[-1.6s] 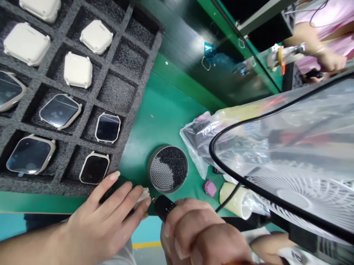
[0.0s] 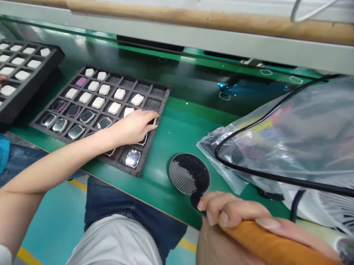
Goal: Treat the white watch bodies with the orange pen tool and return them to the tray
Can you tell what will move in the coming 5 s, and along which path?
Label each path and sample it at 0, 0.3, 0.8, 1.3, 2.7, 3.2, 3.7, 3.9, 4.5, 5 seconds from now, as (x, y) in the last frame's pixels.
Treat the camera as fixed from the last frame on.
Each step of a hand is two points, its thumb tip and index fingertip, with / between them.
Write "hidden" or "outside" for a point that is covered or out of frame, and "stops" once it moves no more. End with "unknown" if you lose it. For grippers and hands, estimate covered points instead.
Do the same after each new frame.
orange pen tool (electric screwdriver): (260, 240) (261, 234) (323, 244) (288, 220) (252, 217) (210, 198) (203, 196) (201, 196) (249, 201) (247, 201)
white watch body: (129, 112) (131, 112) (133, 111) (164, 195) (170, 199) stops
left hand: (152, 123)/(159, 116) (141, 116)/(147, 109) (133, 114)/(133, 101) (154, 199)/(172, 193) (167, 208)/(176, 198) (167, 208)/(175, 198) (169, 210)/(177, 199) (169, 208)/(177, 199) (159, 207)/(177, 201) (164, 209)/(175, 200)
right hand: outside/(269, 232) outside/(264, 228) outside/(256, 195) (307, 256)/(244, 189) (296, 240)/(253, 198) (233, 203)/(212, 189) unknown

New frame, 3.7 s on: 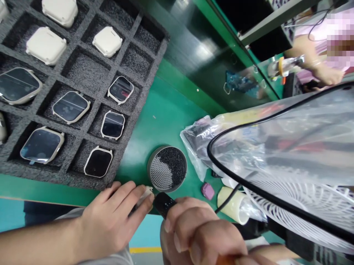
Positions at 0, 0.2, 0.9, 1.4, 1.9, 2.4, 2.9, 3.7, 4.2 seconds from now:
orange pen tool (electric screwdriver): (220, 260) (215, 257) outside outside outside outside (222, 264) outside outside
left hand: (143, 210)/(152, 197) (143, 209)/(152, 197) (133, 215)/(152, 201) (138, 213)/(150, 199) (143, 211)/(152, 201) (147, 210)/(152, 201) (145, 209)/(151, 200) (144, 209)/(148, 197) (140, 207)/(152, 201)

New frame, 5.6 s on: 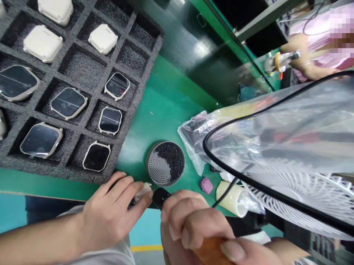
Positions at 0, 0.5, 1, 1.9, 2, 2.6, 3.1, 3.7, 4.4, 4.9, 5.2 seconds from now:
orange pen tool (electric screwdriver): (215, 250) outside (281, 259) outside outside (216, 251) outside outside hidden outside outside
white watch body: (142, 192) (140, 194) (142, 192) (143, 191) (143, 191) (142, 192) (142, 192) (81, 68) (84, 65) stops
white watch body: (43, 43) (43, 43) (43, 43) (43, 43) (43, 43) (43, 43) (43, 43) (38, 40) (34, 37) (111, 150) (138, 190)
left hand: (143, 200)/(151, 192) (137, 203)/(149, 191) (135, 205)/(149, 193) (146, 206)/(151, 194) (145, 206)/(152, 194) (142, 204)/(150, 194) (141, 201)/(149, 193) (85, 82)/(95, 46) (54, 38)/(39, 6) unknown

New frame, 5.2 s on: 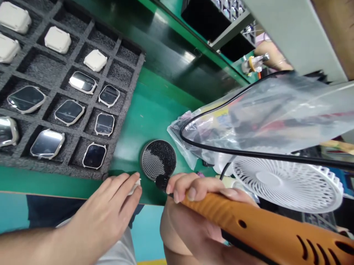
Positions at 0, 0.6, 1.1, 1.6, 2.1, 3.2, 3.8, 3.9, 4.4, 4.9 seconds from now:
orange pen tool (electric screwdriver): (254, 225) (243, 222) (232, 231) (214, 230) (205, 229) (253, 229) (243, 225) (243, 226) (242, 226) (236, 230)
white watch body: (134, 185) (134, 185) (138, 188) (138, 188) (137, 188) (139, 189) stops
left hand: (126, 200)/(139, 186) (125, 196)/(140, 187) (135, 201)/(145, 190) (134, 199)/(145, 189) (136, 196)/(145, 187) (139, 203)/(143, 191) (138, 203)/(145, 193) stops
right hand: outside/(227, 193) outside/(231, 194) outside/(246, 216) outside/(231, 227) (204, 250)/(187, 227) outside/(228, 198) outside/(233, 197) outside/(232, 197) outside/(232, 201) outside/(241, 213)

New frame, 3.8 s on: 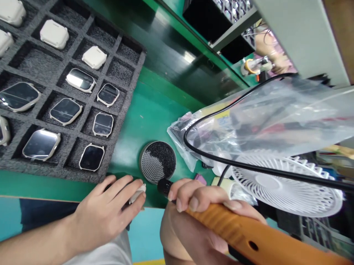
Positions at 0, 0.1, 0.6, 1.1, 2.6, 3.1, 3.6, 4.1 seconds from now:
orange pen tool (electric screwdriver): (249, 235) (249, 235) (248, 235) (242, 240) (210, 245) (252, 236) (238, 237) (218, 239)
left hand: (137, 206)/(144, 195) (138, 206)/(144, 196) (138, 206)/(144, 196) (137, 205)/(145, 196) (139, 202)/(144, 195) (129, 205)/(142, 196) (135, 200)/(144, 192) (139, 201)/(144, 192)
right hand: outside/(239, 205) outside/(238, 204) outside/(238, 209) outside/(248, 223) outside/(186, 237) outside/(234, 203) outside/(240, 217) outside/(236, 241)

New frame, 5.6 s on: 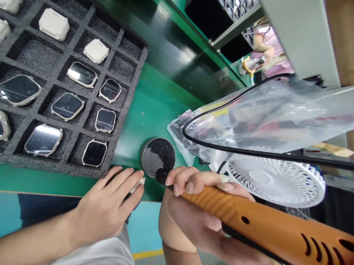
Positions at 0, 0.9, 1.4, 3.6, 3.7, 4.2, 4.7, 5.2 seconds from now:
orange pen tool (electric screwdriver): (252, 219) (221, 225) (205, 223) (289, 236) (279, 225) (257, 215) (255, 217) (219, 219)
white watch body: (137, 184) (137, 183) (135, 183) (31, 50) stops
white watch body: (3, 29) (3, 29) (3, 29) hidden (131, 182) (132, 178) stops
right hand: outside/(229, 186) (240, 262)/(226, 214) (211, 244)/(180, 215) outside/(242, 192) outside/(237, 187) outside/(233, 187) outside/(235, 193) (246, 244)/(224, 204)

